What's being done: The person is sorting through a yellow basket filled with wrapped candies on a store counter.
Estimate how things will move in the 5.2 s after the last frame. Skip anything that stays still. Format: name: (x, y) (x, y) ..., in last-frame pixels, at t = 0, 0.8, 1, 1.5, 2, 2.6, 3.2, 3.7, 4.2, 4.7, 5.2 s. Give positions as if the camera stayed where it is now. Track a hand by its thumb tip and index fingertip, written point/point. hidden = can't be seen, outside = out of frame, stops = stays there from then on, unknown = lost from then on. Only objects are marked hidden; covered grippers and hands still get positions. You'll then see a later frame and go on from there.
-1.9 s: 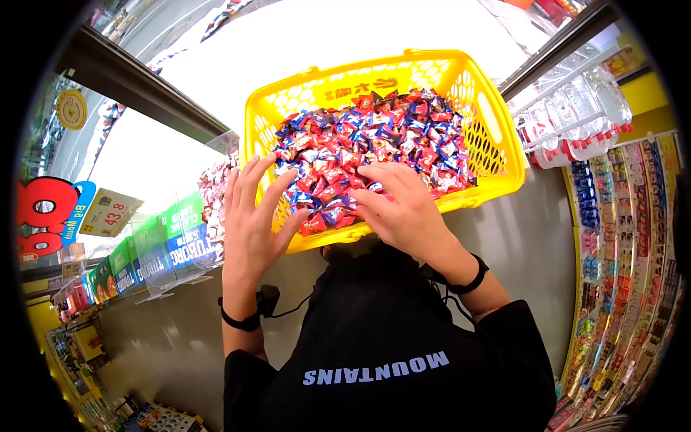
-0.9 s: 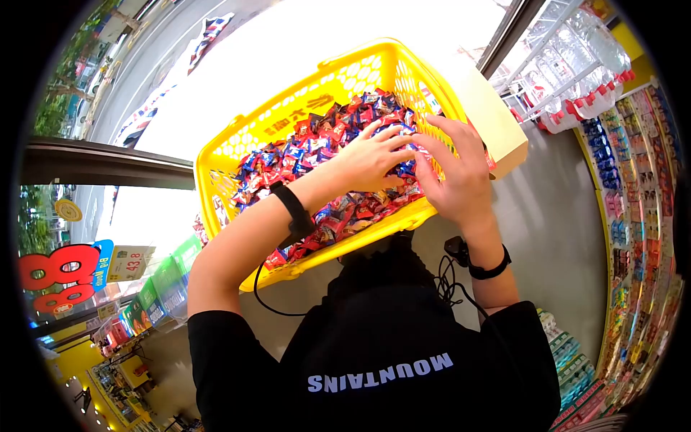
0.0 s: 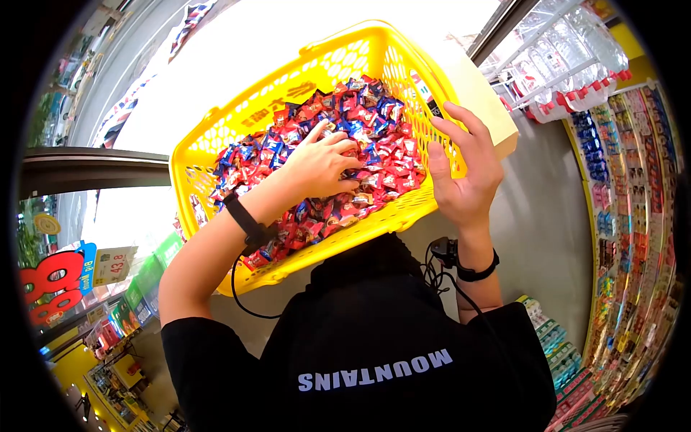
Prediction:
pink wrapped candy: hidden hidden hidden hidden hidden (319, 152) (288, 232) (266, 261) (199, 253) hidden hidden
left hand: (356, 186)/(357, 166) (323, 215)/(326, 189) (315, 219)/(323, 191) (337, 162)/(330, 143) (331, 168)/(324, 155) (319, 160)/(316, 154) (285, 246)/(278, 243) (254, 264)/(252, 264) (205, 256)/(202, 253) (190, 259)/(173, 245) (209, 233)/(190, 208)
right hand: (429, 144)/(435, 122) (428, 146)/(436, 123) (424, 146)/(431, 124) (423, 147)/(428, 125) (425, 147)/(428, 127) (422, 148)/(424, 133) (306, 240)/(302, 230) (282, 260)/(273, 251) (303, 222)/(286, 192) (272, 237)/(227, 209) (286, 253)/(257, 260)

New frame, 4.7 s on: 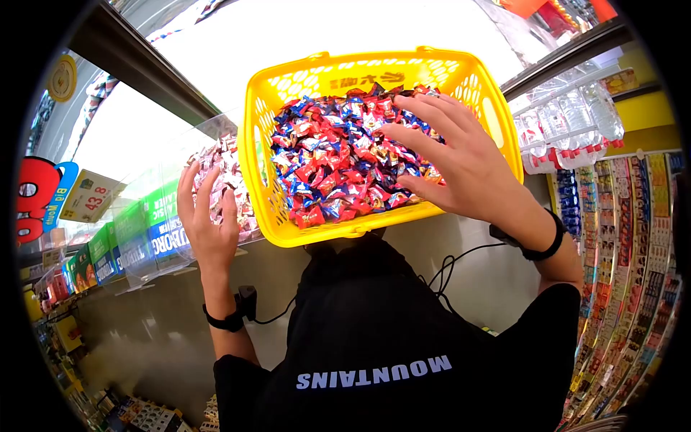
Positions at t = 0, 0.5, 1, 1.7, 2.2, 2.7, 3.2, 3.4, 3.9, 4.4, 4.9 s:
pink wrapped candy: hidden hidden hidden hidden hidden (357, 218) (347, 216) (334, 223) (320, 235) (226, 196) hidden
left hand: (232, 194)/(219, 170) (280, 167)/(279, 128) (283, 169)/(284, 131) (279, 168)/(283, 133) (282, 170)/(283, 138) (346, 224)/(347, 209) (334, 218)/(340, 208) (331, 230)/(331, 211) (320, 243)/(312, 224) (233, 203)/(220, 192) (246, 201)/(231, 182)
right hand: (405, 176)/(388, 130) (346, 217)/(310, 218) (416, 180)/(374, 166) (342, 214)/(334, 194) (348, 187)/(341, 176) (366, 224)/(361, 206) (358, 218)/(353, 200) (350, 226)/(340, 210) (336, 235)/(327, 218) (342, 225)/(334, 207) (437, 175)/(447, 143)

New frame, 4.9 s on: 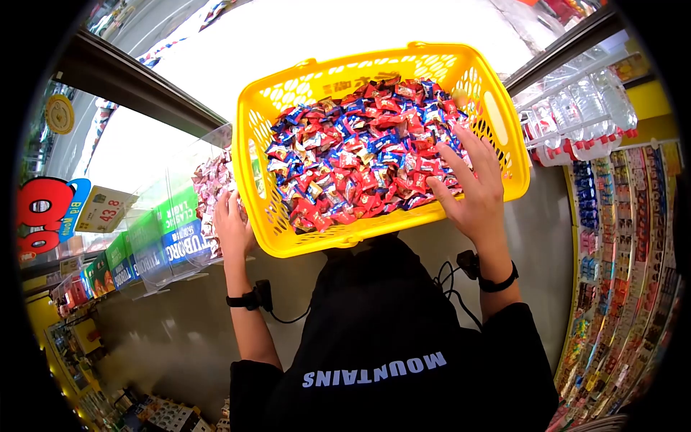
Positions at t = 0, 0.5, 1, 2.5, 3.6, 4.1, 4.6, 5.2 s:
pink wrapped candy: hidden hidden hidden (442, 168) (335, 226) (223, 207) hidden hidden
left hand: (251, 209)/(236, 191) (253, 209)/(244, 191) (250, 209)/(242, 165) (423, 167)/(439, 158) (336, 237)/(325, 217) (233, 209)/(220, 205) (234, 206)/(210, 195) (265, 221)/(247, 191)
right hand: (431, 180)/(439, 146) (432, 178)/(441, 146) (431, 177)/(437, 147) (441, 181)/(452, 156) (357, 224)/(344, 212) (359, 201)/(345, 188) (356, 197)/(345, 184) (397, 196)/(388, 184)

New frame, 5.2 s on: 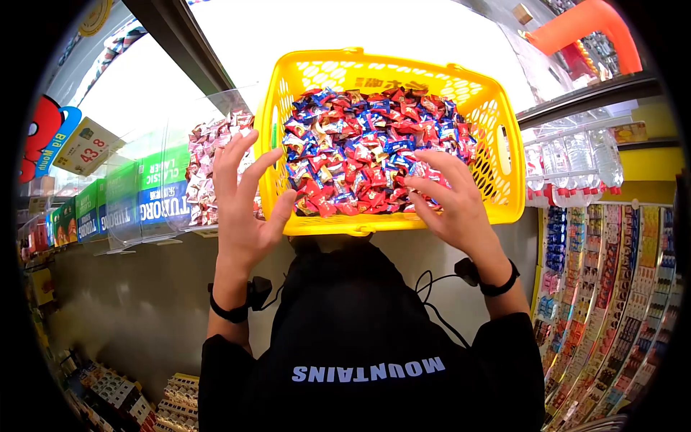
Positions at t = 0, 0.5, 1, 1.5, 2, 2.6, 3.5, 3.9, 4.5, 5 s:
pink wrapped candy: hidden hidden hidden hidden hidden (384, 171) (355, 226) (355, 226) (241, 189) hidden
left hand: (284, 190)/(276, 153) (338, 197)/(338, 164) (339, 196)/(335, 166) (339, 195)/(336, 165) (337, 196)/(336, 164) (337, 196)/(334, 165) (345, 230)/(353, 215) (352, 227)/(345, 212) (249, 199)/(240, 182) (233, 199)/(226, 183)
right hand: (416, 196)/(413, 183) (414, 211)/(402, 201) (406, 206)/(399, 194) (406, 208)/(401, 193) (406, 209)/(400, 199) (384, 178)/(400, 167) (364, 232)/(371, 214) (369, 230)/(370, 221) (375, 218)/(371, 205) (376, 212)/(368, 198)

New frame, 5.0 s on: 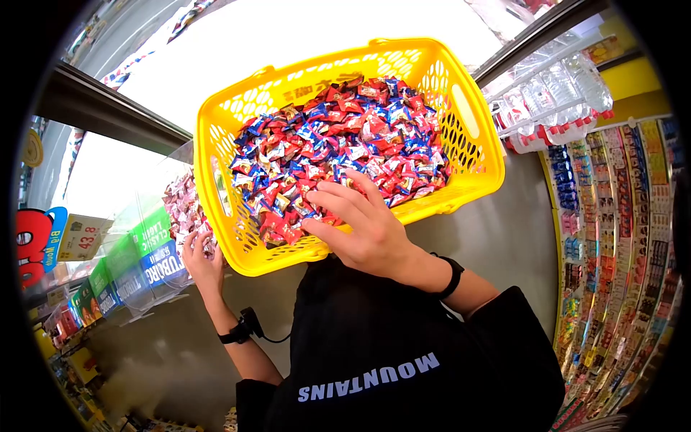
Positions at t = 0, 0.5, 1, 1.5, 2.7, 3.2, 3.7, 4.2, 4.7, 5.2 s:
pink wrapped candy: hidden hidden hidden (406, 170) (323, 236) (301, 233) (205, 242) hidden hidden hidden
left hand: (216, 245)/(205, 233) (225, 247)/(208, 229) (288, 228)/(279, 208) (288, 226)/(277, 206) (310, 245)/(309, 234) (283, 239)/(281, 232) (209, 243)/(204, 246) (208, 235)/(192, 225) (273, 218)/(262, 205) (271, 220)/(261, 206)
right hand: (327, 232)/(310, 223) (428, 165)/(422, 151) (428, 197)/(428, 187) (413, 171)/(410, 163) (332, 237)/(326, 225) (329, 235)/(321, 221) (331, 231)/(325, 219) (343, 223)/(334, 210) (367, 136)/(369, 129) (353, 139)/(360, 128)

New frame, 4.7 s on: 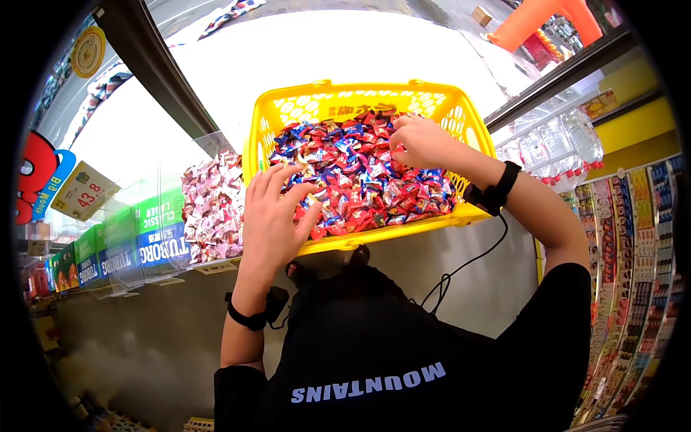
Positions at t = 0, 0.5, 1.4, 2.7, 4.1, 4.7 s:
pink wrapped candy: hidden (384, 153) (325, 207) (228, 209) hidden hidden
left hand: (315, 204)/(309, 191) (313, 206)/(307, 192) (317, 218)/(322, 202) (232, 213)/(226, 214) (403, 156)/(401, 148) (435, 163)/(436, 151)
right hand: (396, 158)/(397, 153) (383, 159)/(389, 151) (336, 210)/(335, 197) (336, 211)/(339, 202) (456, 185)/(462, 167) (446, 185)/(456, 167)

